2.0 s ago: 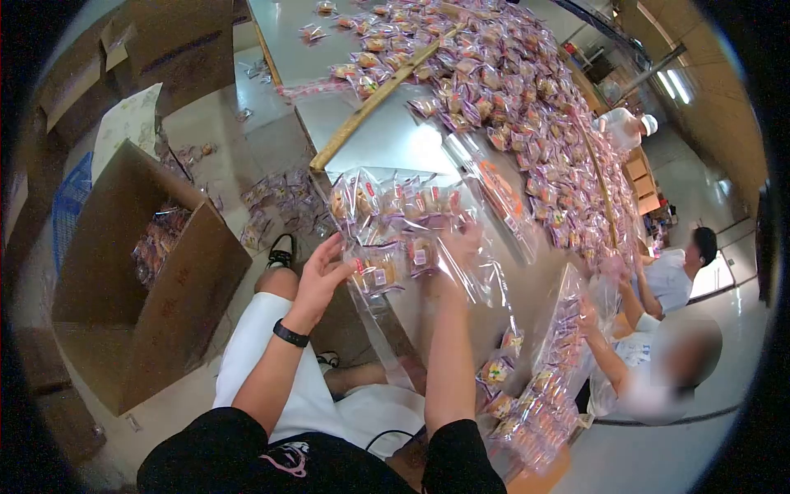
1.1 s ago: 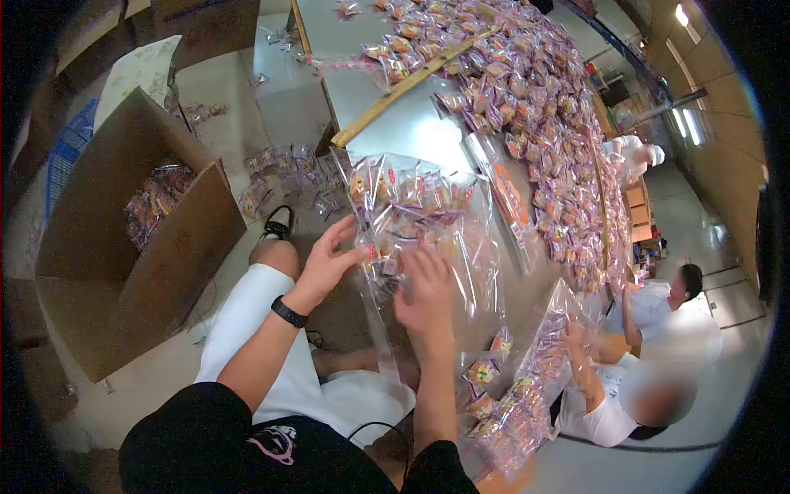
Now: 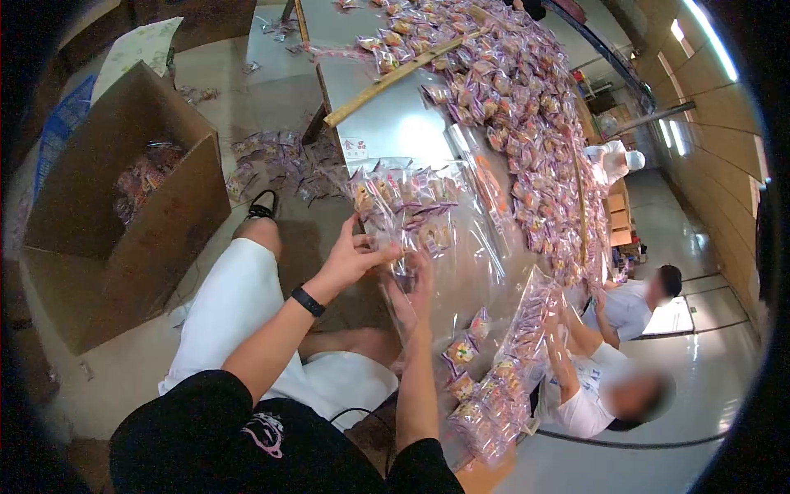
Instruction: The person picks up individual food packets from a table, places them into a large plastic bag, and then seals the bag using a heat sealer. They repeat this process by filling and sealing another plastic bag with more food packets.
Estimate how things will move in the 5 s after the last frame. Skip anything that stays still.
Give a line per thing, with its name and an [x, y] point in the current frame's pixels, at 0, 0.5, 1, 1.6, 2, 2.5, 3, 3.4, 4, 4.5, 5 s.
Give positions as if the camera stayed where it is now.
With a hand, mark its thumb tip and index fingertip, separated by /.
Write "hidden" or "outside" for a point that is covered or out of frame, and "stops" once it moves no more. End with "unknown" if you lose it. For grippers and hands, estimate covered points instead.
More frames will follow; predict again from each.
large clear plastic bag of snack packets: [420, 235] [407, 228] [403, 229] [400, 232] [403, 231] [402, 230] [402, 230] [399, 228] [399, 228] [395, 225] [391, 225]
left hand: [390, 245]/[360, 213] [359, 213]/[344, 204] [373, 229]/[333, 190] [356, 233]/[334, 209] [349, 247]/[331, 221] [354, 257]/[332, 221] [342, 250]/[332, 222] stops
right hand: [385, 275]/[408, 249] [375, 252]/[393, 232] [369, 244]/[391, 220] [353, 242]/[390, 208] [399, 251]/[430, 233] [385, 242]/[402, 237] [343, 247]/[392, 217] [343, 235]/[406, 215] [402, 205]/[415, 191] [393, 214]/[410, 195] [401, 225]/[417, 206]

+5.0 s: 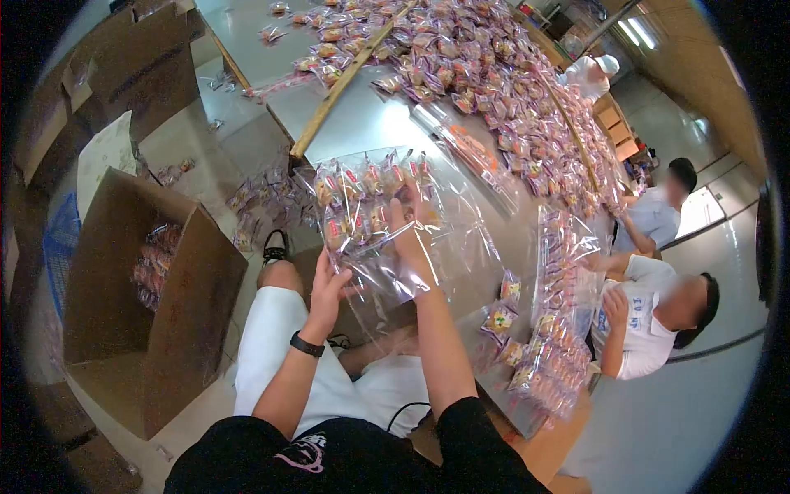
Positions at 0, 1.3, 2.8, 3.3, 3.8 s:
handful of purple-edged snack packets: hidden hidden [529, 167] [451, 359] [448, 338]
left hand: [345, 271]/[333, 242] [307, 308]/[287, 274] [303, 267]/[290, 261] [324, 297]/[314, 286] [375, 300]/[366, 277]
right hand: [394, 223]/[404, 199] [503, 304]/[528, 294] [525, 170]/[538, 156] [471, 355]/[462, 339] [457, 333]/[452, 319]

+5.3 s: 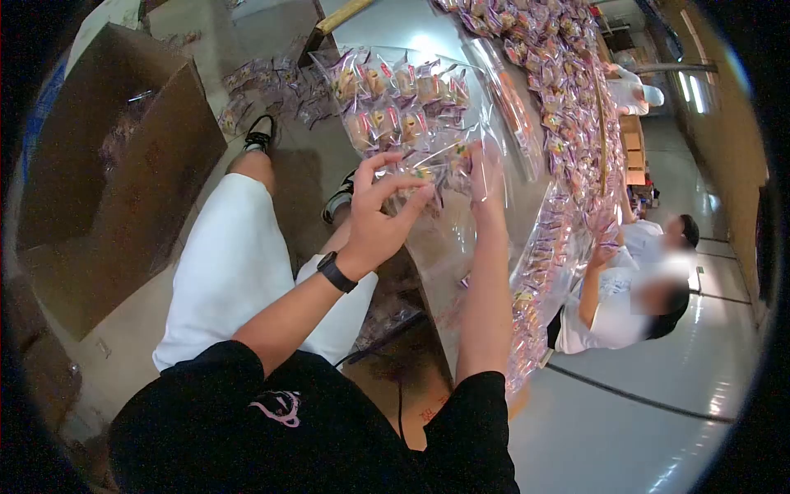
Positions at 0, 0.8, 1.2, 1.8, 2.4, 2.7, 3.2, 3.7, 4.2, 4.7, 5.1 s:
handful of purple-edged snack packets: [444, 177] [432, 177] [437, 180] [433, 178] [459, 180] [476, 176] [475, 178] [482, 151] [474, 147] [470, 137] [464, 133]
left hand: [425, 194]/[421, 183] [384, 205]/[369, 170] [376, 204]/[367, 183] [345, 169]/[326, 145] [345, 147]/[322, 118] [351, 145]/[332, 117] [350, 145]/[330, 115] [353, 142]/[336, 113] [350, 135]/[337, 111] [365, 135]/[347, 108] [359, 139]/[343, 110]
right hand: [468, 145]/[467, 144] [441, 174]/[460, 148] [470, 168]/[483, 166] [436, 186]/[462, 152] [454, 189]/[473, 184] [472, 159]/[486, 165] [481, 170]/[491, 157] [499, 141]/[505, 142] [469, 147]/[484, 138] [488, 143]/[484, 131] [469, 131]/[480, 124]

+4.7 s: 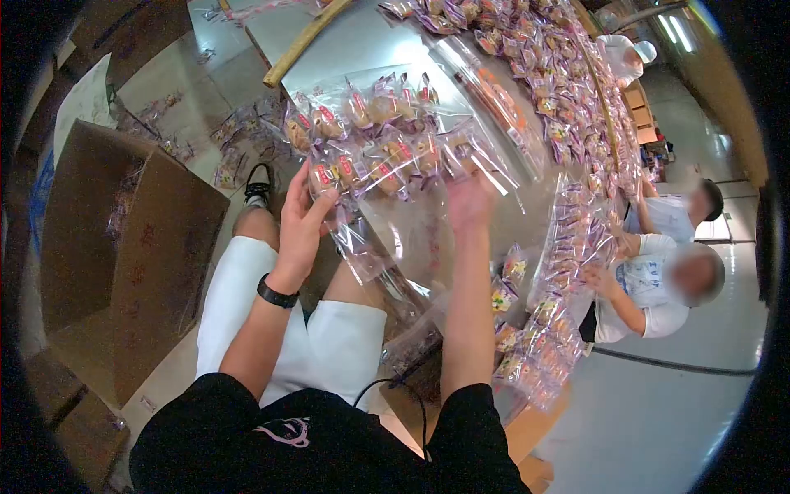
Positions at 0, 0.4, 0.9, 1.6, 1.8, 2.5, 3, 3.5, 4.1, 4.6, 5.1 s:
large clear plastic bag of snack packets: [389, 170] [385, 168] [385, 165] [381, 159] [381, 160] [415, 165] [410, 156] [412, 137] [404, 117] [400, 120] [396, 123]
handful of purple-edged snack packets: [457, 152] [449, 149] [442, 145] [434, 135] [434, 134] [462, 144] stops
left hand: [331, 190]/[312, 161] [329, 194]/[310, 163] [326, 190]/[307, 160] [326, 188]/[305, 160] [338, 184]/[306, 154] [365, 177]/[313, 154] [309, 114]/[298, 106] [316, 92]/[294, 77] [319, 92]/[303, 70] [327, 91]/[305, 70] [327, 91]/[308, 70]
right hand: [473, 158]/[467, 144] [449, 151]/[461, 138] [424, 180]/[443, 143] [386, 172]/[412, 134] [395, 166]/[409, 136] [425, 161]/[445, 148] [404, 182]/[416, 143] [365, 122]/[366, 80] [349, 113]/[351, 79] [347, 106]/[347, 73] [347, 106]/[352, 72]

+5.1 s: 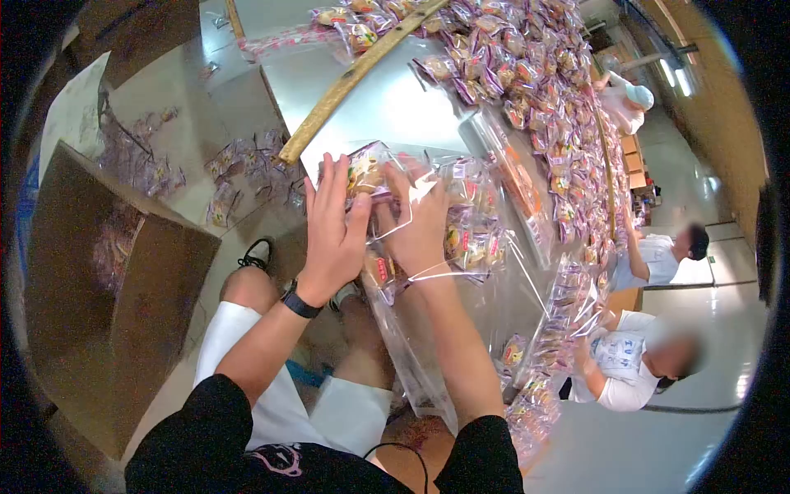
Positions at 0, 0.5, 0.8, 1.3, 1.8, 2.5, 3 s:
left hand: [364, 199]/[339, 157] [369, 199]/[356, 158] [380, 206]/[384, 195] [381, 199]/[378, 191] [386, 195]/[378, 186] [388, 195]/[379, 152] [389, 198]/[378, 150]
right hand: [378, 207]/[389, 166] [366, 205]/[389, 166] [370, 204]/[380, 165] [372, 210]/[381, 166] [382, 202]/[394, 164] [443, 192]/[448, 173] [428, 200]/[439, 179]

